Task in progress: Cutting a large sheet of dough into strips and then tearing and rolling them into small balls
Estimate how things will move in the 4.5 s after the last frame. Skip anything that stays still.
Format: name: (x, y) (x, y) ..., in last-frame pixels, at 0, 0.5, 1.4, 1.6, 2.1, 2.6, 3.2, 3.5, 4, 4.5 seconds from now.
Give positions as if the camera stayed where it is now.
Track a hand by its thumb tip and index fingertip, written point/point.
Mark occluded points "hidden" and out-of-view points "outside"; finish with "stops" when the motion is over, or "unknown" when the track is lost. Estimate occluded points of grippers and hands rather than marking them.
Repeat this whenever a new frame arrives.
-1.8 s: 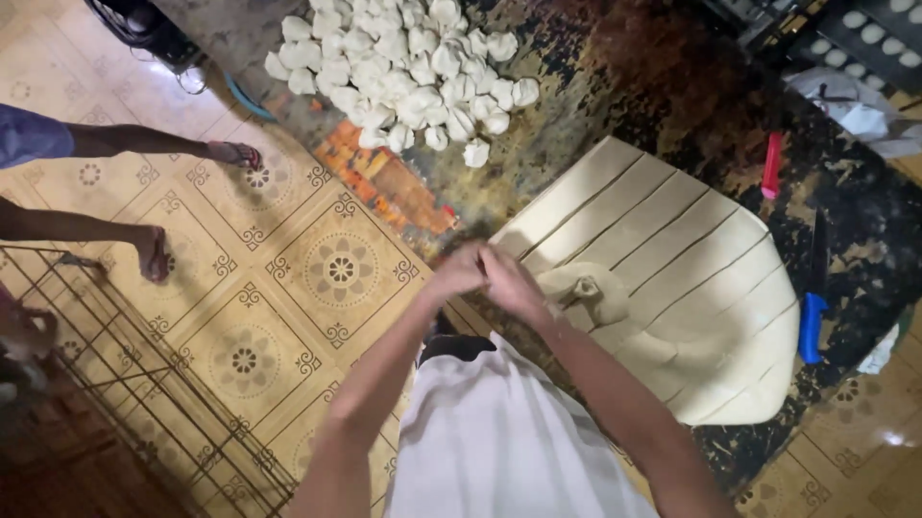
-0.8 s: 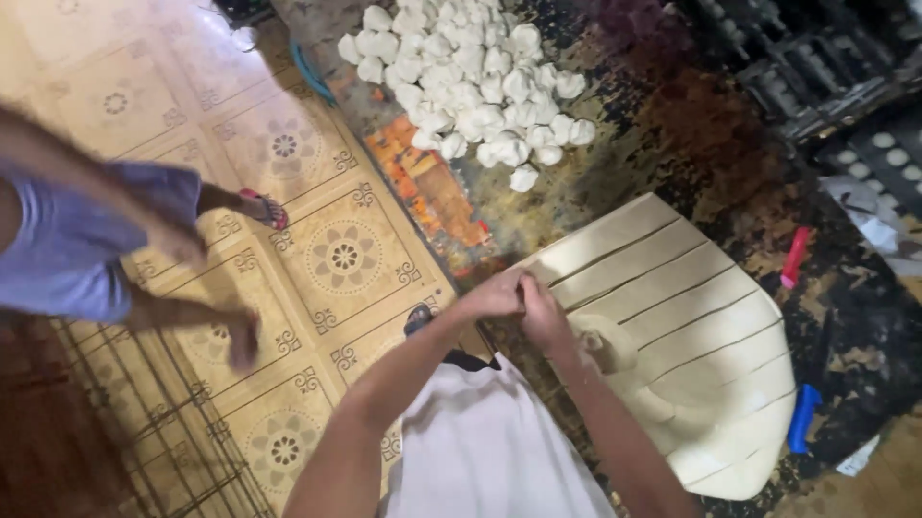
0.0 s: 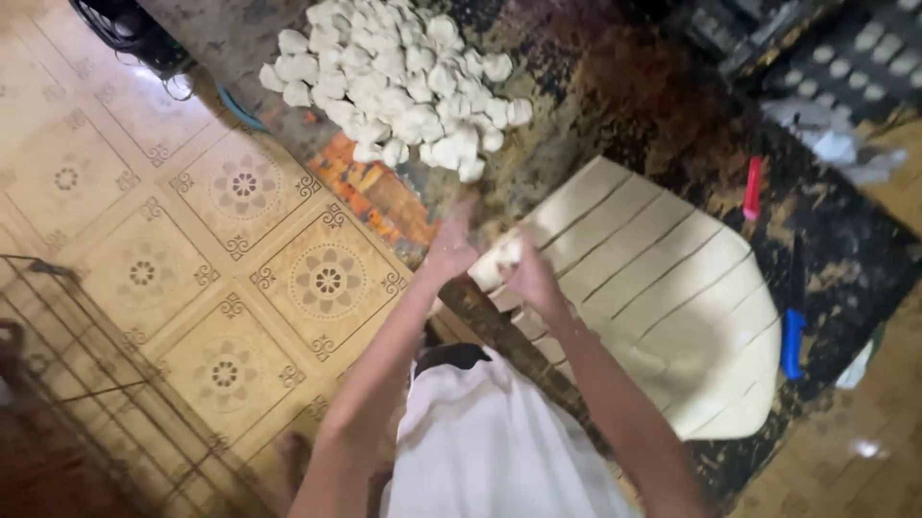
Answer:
long dough strip: (516, 273) (567, 313) (510, 283) (509, 288) (502, 277) (509, 273) (484, 289) (500, 277) (510, 280) (502, 269)
left hand: (493, 245)/(476, 200) (521, 262)/(506, 277) (520, 275)/(513, 278) (512, 265)/(504, 272) (509, 276)/(511, 269) (516, 268)/(506, 277) (504, 201)/(489, 194) (515, 286)/(521, 282) (513, 258)/(504, 275) (505, 269)/(489, 235)
right hand: (507, 262)/(515, 238) (512, 290)/(517, 286) (508, 283)/(514, 272) (505, 293)/(512, 293) (505, 254)/(496, 265) (507, 288)/(515, 266) (489, 291)/(492, 282) (502, 289)/(498, 269) (507, 274)/(512, 289) (511, 296)/(512, 257)

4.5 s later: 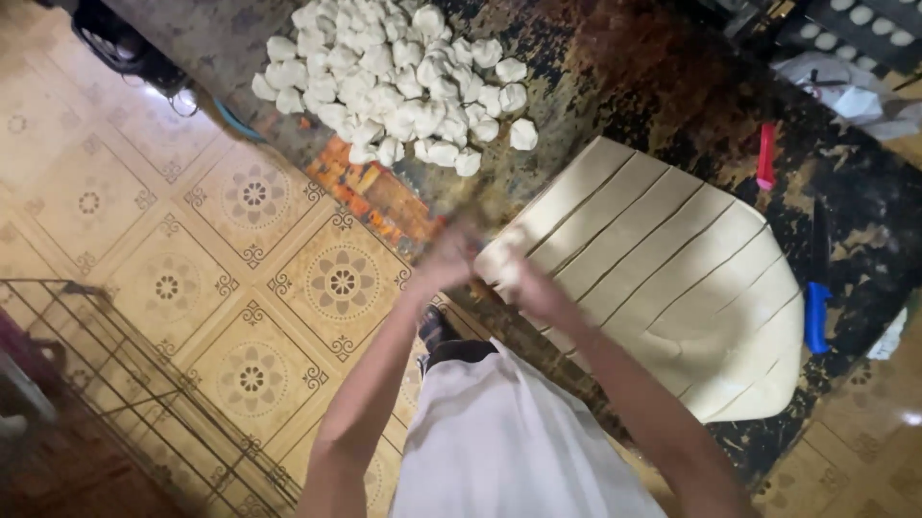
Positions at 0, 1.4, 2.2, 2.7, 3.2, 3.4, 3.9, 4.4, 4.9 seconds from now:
long dough strip: (562, 199) (537, 174) (467, 187) (563, 278) (547, 284) (553, 279) (564, 293) (578, 286) (574, 300)
left hand: (500, 264)/(483, 230) (595, 137)/(592, 119) (410, 236)/(383, 198) (461, 288)/(452, 287) (448, 272)/(450, 283) (462, 291)/(464, 301) (454, 288)/(445, 260) (457, 283)/(456, 294) (447, 239)/(414, 220)
right hand: (510, 290)/(509, 250) (518, 256)/(521, 254) (499, 219)/(513, 216) (582, 292)/(590, 268) (446, 302)/(456, 290) (474, 326)/(477, 331) (453, 299)/(457, 272) (453, 308)/(469, 309) (451, 317)/(449, 295)

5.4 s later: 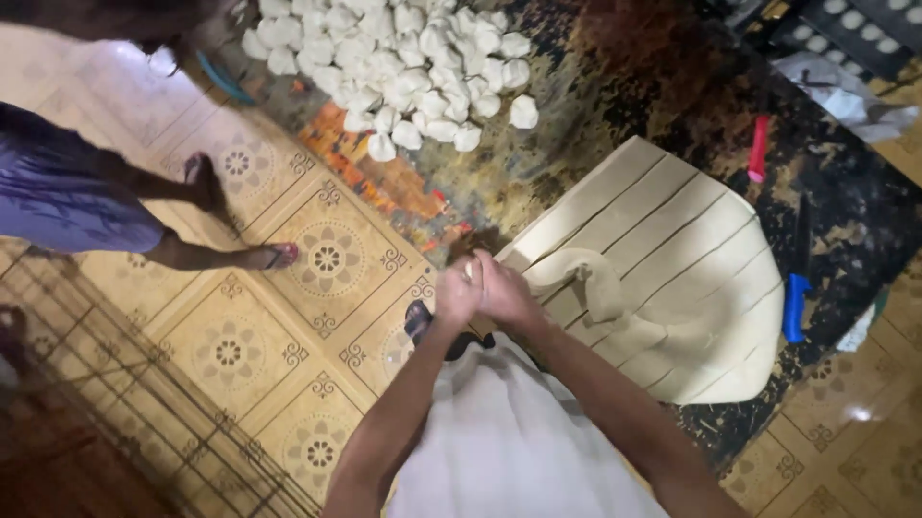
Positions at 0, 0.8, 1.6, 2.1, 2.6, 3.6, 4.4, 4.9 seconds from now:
long dough strip: (579, 268) (581, 278) (575, 287) (562, 290) (507, 250) (508, 283) (503, 283) (491, 285)
left hand: (478, 261)/(478, 270) (487, 293)/(489, 287) (469, 232)/(451, 208) (494, 269)/(484, 291) (484, 239)/(457, 199) (497, 255)/(496, 254) (507, 269)/(506, 268) (485, 203)/(461, 187)
right hand: (468, 292)/(476, 261) (469, 297)/(466, 270) (471, 274)/(478, 249) (483, 272)/(486, 290) (486, 258)/(487, 229) (501, 298)/(506, 289) (496, 299)/(502, 264) (484, 291)/(492, 279)

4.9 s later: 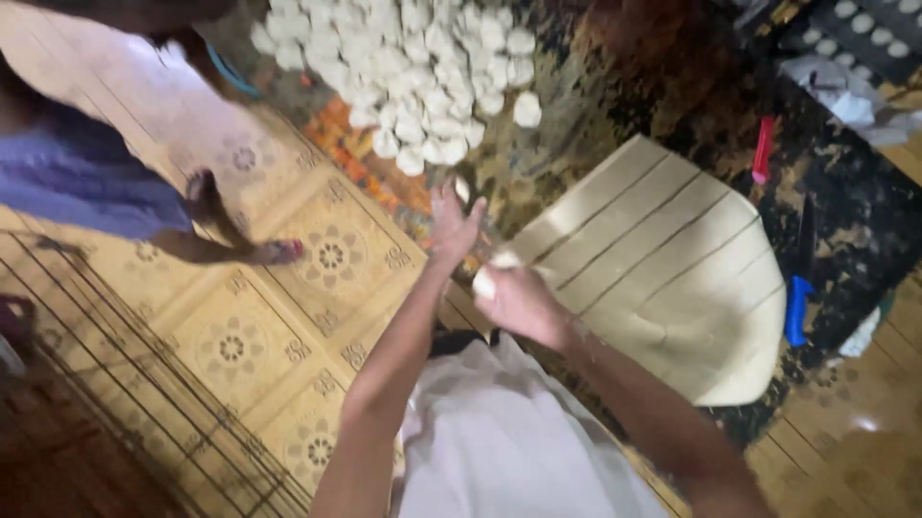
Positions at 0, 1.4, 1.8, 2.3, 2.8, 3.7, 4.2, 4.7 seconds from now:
long dough strip: (490, 279) (466, 267) (510, 277) (517, 274) hidden hidden hidden hidden
long dough strip: (583, 199) (583, 199) (583, 199) (583, 199) (579, 199) (548, 168) (488, 193) (571, 275)
left hand: (484, 198)/(460, 183) (469, 207)/(438, 180) (509, 278)/(504, 261) (509, 242)/(498, 254) (520, 215)/(515, 195) (525, 111)/(525, 89) (451, 205)/(436, 194) (497, 272)/(496, 271)
right hand: (482, 285)/(490, 274) (457, 282)/(465, 259) (497, 296)/(506, 264) (510, 281)/(517, 284) (571, 264)/(582, 244) (534, 192)/(547, 195) (525, 216)/(535, 206) (628, 291)/(643, 264)

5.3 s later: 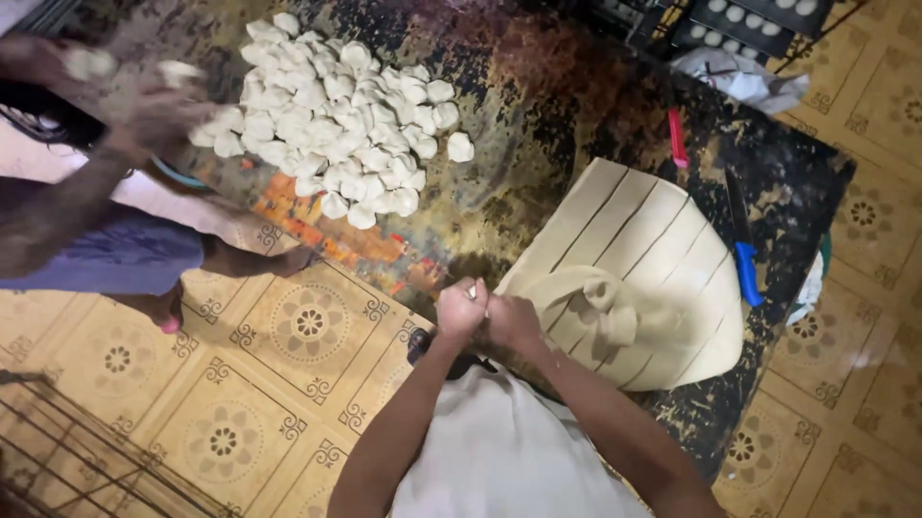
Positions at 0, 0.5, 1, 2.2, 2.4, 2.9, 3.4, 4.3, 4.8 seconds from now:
long dough strip: (583, 291) (587, 290) (587, 290) (590, 300) (594, 299) (582, 316) (590, 316) (585, 317) (519, 261)
left hand: (480, 280)/(479, 294) (484, 261)/(462, 214) (485, 265)/(487, 276) (497, 275)/(492, 287) (490, 253)/(484, 266) (515, 296)/(517, 278) (495, 243)/(484, 258) (526, 280)/(521, 290) (506, 243)/(479, 202)
right hand: (482, 313)/(492, 315) (485, 286)/(486, 256) (479, 292)/(487, 275) (495, 306)/(503, 301) (491, 312)/(497, 307) (503, 297)/(509, 278) (498, 308)/(504, 299) (515, 302)/(519, 287) (506, 270)/(509, 248)

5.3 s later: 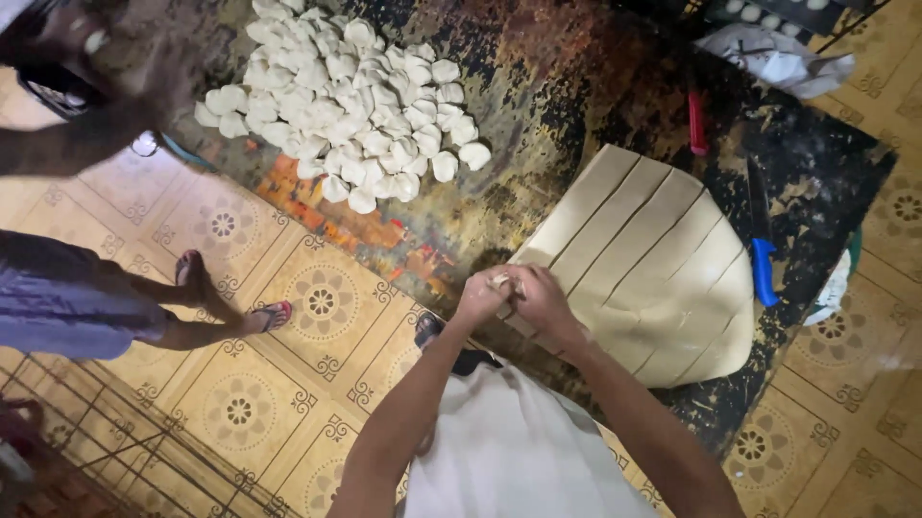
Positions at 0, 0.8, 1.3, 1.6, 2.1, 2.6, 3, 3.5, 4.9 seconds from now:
long dough strip: (504, 283) (494, 258) (500, 285) (494, 283) (460, 327) (494, 298) (505, 276) (493, 290) (514, 296)
left hand: (513, 282)/(512, 267) (488, 254)/(473, 211) (497, 265)/(493, 272) (496, 264)/(492, 281) (470, 226)/(447, 219) (489, 283)/(488, 275) (511, 270)/(510, 264) (483, 251)/(478, 264) (506, 259)/(499, 274)
right hand: (510, 293)/(509, 271) (480, 276)/(489, 241) (493, 304)/(509, 261) (486, 287)/(494, 290) (456, 339)/(455, 312) (491, 314)/(494, 274) (497, 298)/(510, 253) (480, 299)/(489, 296) (502, 307)/(514, 304)

